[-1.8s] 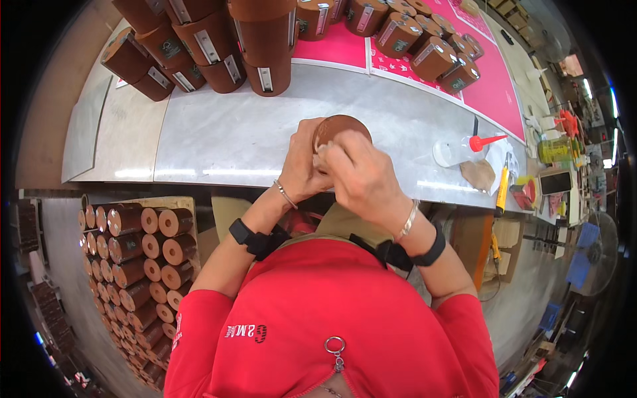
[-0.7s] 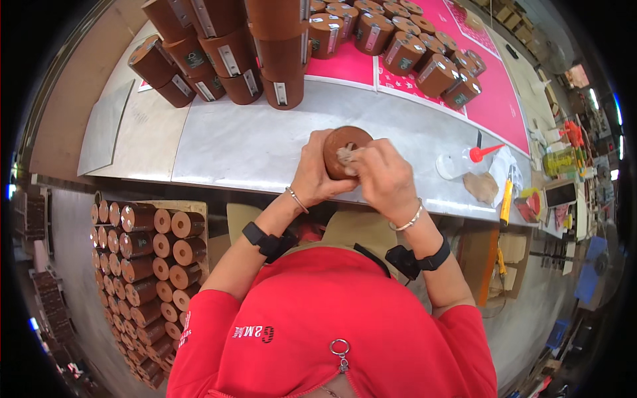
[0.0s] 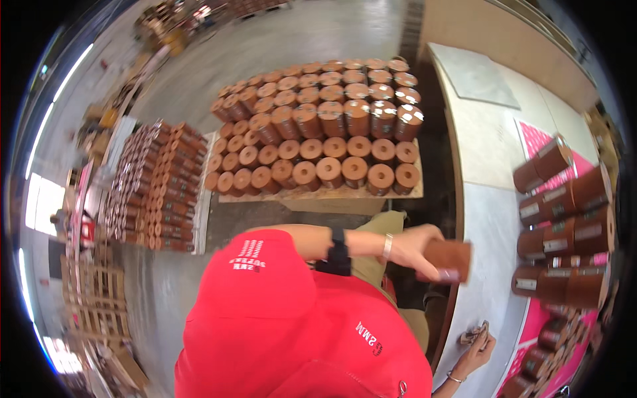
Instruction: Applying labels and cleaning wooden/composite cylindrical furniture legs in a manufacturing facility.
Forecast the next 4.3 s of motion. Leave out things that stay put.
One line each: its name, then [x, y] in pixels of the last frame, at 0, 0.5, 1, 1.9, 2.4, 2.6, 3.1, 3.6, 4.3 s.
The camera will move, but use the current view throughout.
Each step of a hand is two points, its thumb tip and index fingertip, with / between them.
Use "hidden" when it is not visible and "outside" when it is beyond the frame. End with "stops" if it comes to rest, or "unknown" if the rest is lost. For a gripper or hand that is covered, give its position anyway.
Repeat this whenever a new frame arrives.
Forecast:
brown wooden cylinder leg with metal brackets: [447, 262] [234, 147] [248, 120] hidden hidden hidden hidden hidden hidden
brown wooden cylinder leg with metal brackets: [587, 287] [587, 287] [587, 287] [587, 287] [587, 287] [594, 280] [511, 320] [482, 316] [480, 314]
small beige wiping rag: [473, 336] [464, 298] [443, 283] [460, 339] [442, 362] [443, 363] [449, 369] [499, 330] [512, 314]
left hand: [434, 279]/[441, 245] [229, 145]/[222, 148] [250, 111]/[233, 113] [320, 66]/[318, 59] [572, 299]/[587, 233] [580, 302]/[593, 247] [486, 334]/[520, 302] [461, 326]/[493, 300] [459, 326]/[492, 302]
right hand: [485, 332]/[480, 333] [474, 291]/[470, 294] [453, 270]/[450, 280] [465, 336]/[465, 337] [448, 364]/[447, 365] [449, 365]/[449, 367] [456, 372]/[457, 374] [489, 330]/[498, 330] [502, 316]/[513, 313]

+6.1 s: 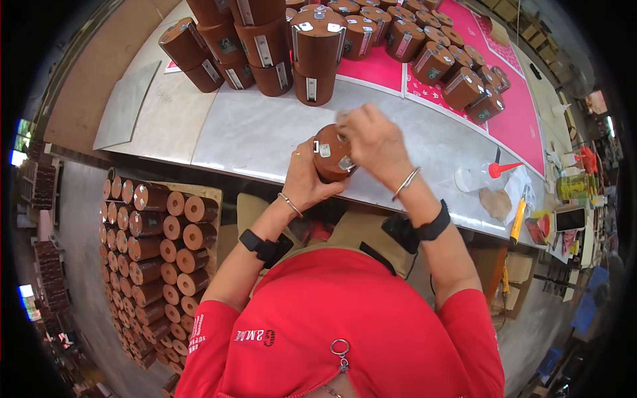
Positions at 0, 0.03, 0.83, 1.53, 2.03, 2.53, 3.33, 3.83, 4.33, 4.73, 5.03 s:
brown wooden cylinder leg with metal brackets: [335, 153] [336, 153] [345, 148] [352, 149] [347, 149] [343, 155] [351, 158] [350, 157] [348, 156] [354, 154] [355, 155]
small beige wiping rag: [344, 122] [352, 117] [312, 151] [320, 148] [328, 142] [359, 120] [371, 128] [369, 127] [370, 127] [372, 129] [374, 131]
left hand: [345, 182]/[326, 139] [344, 181]/[323, 139] [340, 182]/[314, 141] [351, 181]/[322, 143] [349, 183]/[318, 147] [349, 187]/[320, 148] [359, 141]/[343, 131] [359, 137]/[342, 133] [353, 138]/[340, 129] [354, 137]/[344, 127] [348, 130]/[344, 125]
right hand: [343, 136]/[342, 130] [348, 131]/[349, 126] [319, 163]/[317, 149] [331, 157]/[328, 149] [334, 162]/[330, 149] [357, 132]/[360, 127] [369, 131]/[375, 129] [367, 128]/[373, 127] [367, 128]/[373, 127] [365, 136]/[374, 128] [367, 142]/[376, 132]

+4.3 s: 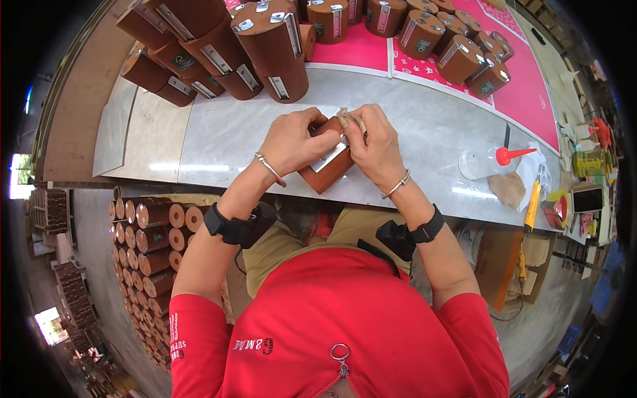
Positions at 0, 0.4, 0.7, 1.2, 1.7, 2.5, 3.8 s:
right hand: [346, 122]/[354, 119] [344, 132]/[354, 120] [347, 138]/[357, 124] [353, 135]/[356, 123] [350, 131]/[356, 123] [341, 118]/[350, 115] [340, 120]/[349, 115]

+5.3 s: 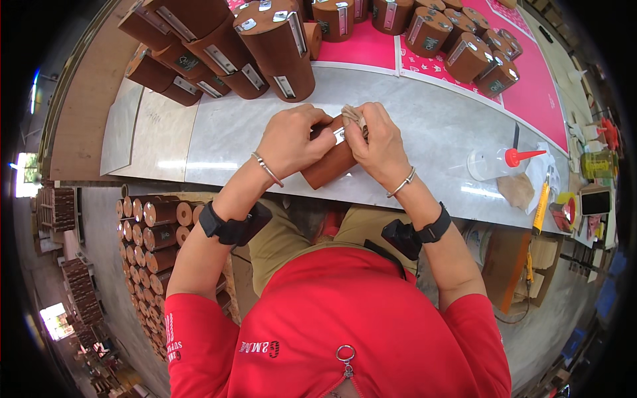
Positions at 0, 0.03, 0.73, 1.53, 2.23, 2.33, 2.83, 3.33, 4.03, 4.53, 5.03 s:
brown wooden cylinder leg with metal brackets: [330, 153] [330, 153] [329, 154] [322, 147] [325, 158] [332, 157] [332, 158] [334, 159] [345, 155] stops
small beige wiping rag: [351, 115] [351, 115] [354, 118] [302, 139] [319, 127] [339, 115] [342, 120] [324, 137] [320, 156] [313, 163] [321, 158]
left hand: [330, 130]/[326, 121] [329, 131]/[326, 121] [322, 131]/[318, 127] [334, 185]/[299, 141] [342, 187]/[302, 147] [344, 188]/[305, 147] [338, 191]/[300, 146] [342, 195]/[310, 152] [347, 198]/[314, 155] stops
right hand: [347, 123]/[357, 117] [347, 123]/[357, 117] [350, 125]/[360, 119] [314, 150]/[315, 139] [323, 141]/[325, 139] [341, 125]/[345, 125] [342, 128]/[351, 131] [326, 144]/[338, 147] [322, 160]/[332, 161] [323, 161]/[326, 158] [325, 161]/[328, 158]

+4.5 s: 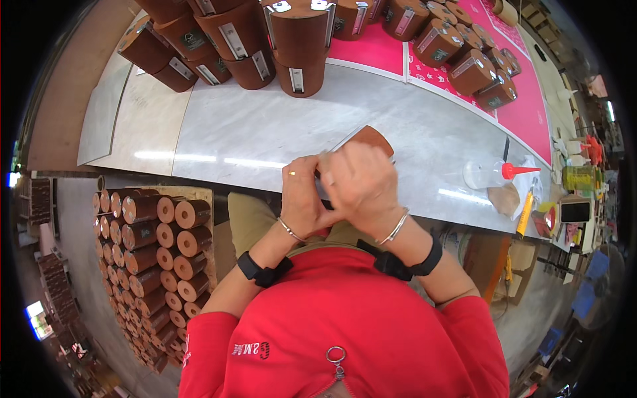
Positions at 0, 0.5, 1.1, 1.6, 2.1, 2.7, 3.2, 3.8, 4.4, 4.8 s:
brown wooden cylinder leg with metal brackets: [358, 157] [357, 159] [360, 158] [352, 168] [359, 172] [365, 172] [367, 170] [365, 175] [361, 177] [347, 169]
small beige wiping rag: [324, 164] [333, 159] [322, 169] [372, 133] [363, 163] [351, 175] [359, 165] [383, 147] [378, 149] [414, 153]
left hand: [350, 203]/[324, 156] [352, 204]/[324, 156] [347, 203]/[325, 159] [352, 211]/[323, 159] [360, 214]/[336, 168] [357, 216]/[338, 168] [354, 211]/[341, 160] [355, 209]/[341, 160] [359, 209]/[336, 162] [353, 199]/[329, 135]
right hand: [334, 162]/[339, 159] [335, 163]/[340, 159] [328, 175]/[330, 166] [366, 132]/[382, 141] [363, 162]/[374, 165] [356, 184]/[362, 183] [362, 175]/[368, 170] [377, 152]/[386, 154] [378, 144]/[386, 147] [409, 154]/[417, 158]

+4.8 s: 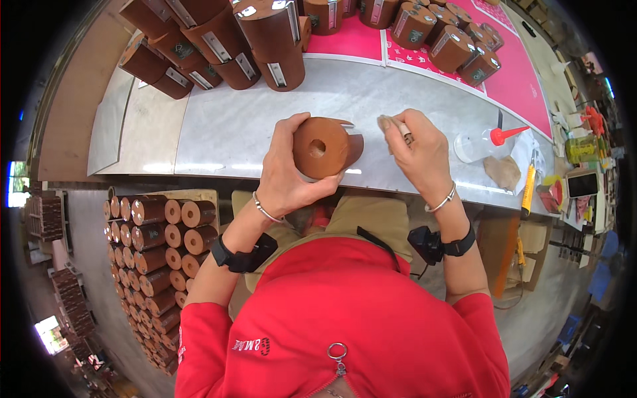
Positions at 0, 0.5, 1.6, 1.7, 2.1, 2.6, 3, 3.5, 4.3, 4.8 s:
brown wooden cylinder leg with metal brackets: [327, 147] [355, 133] [358, 136] [357, 136] [360, 134] [361, 137] [359, 132] [322, 153] [318, 152] [313, 133]
small beige wiping rag: [394, 127] [352, 131] [343, 135] [341, 131] [337, 141] [366, 135] [377, 183] [379, 181] [363, 162] [357, 155]
left hand: [337, 176]/[307, 117] [361, 164]/[338, 115] [368, 168]/[344, 124] [368, 167]/[343, 124] [368, 168]/[345, 125] [368, 167]/[343, 124] [370, 159]/[337, 118] [293, 129]/[325, 132] [287, 132]/[294, 154] [282, 140]/[284, 141]
right hand: [389, 129]/[398, 132] [350, 136]/[354, 128] [341, 134]/[352, 129] [340, 129]/[351, 123] [337, 133]/[347, 126] [366, 143]/[377, 135] [372, 186]/[382, 182] [368, 181]/[379, 176] [342, 138]/[353, 146] [340, 129]/[350, 138]

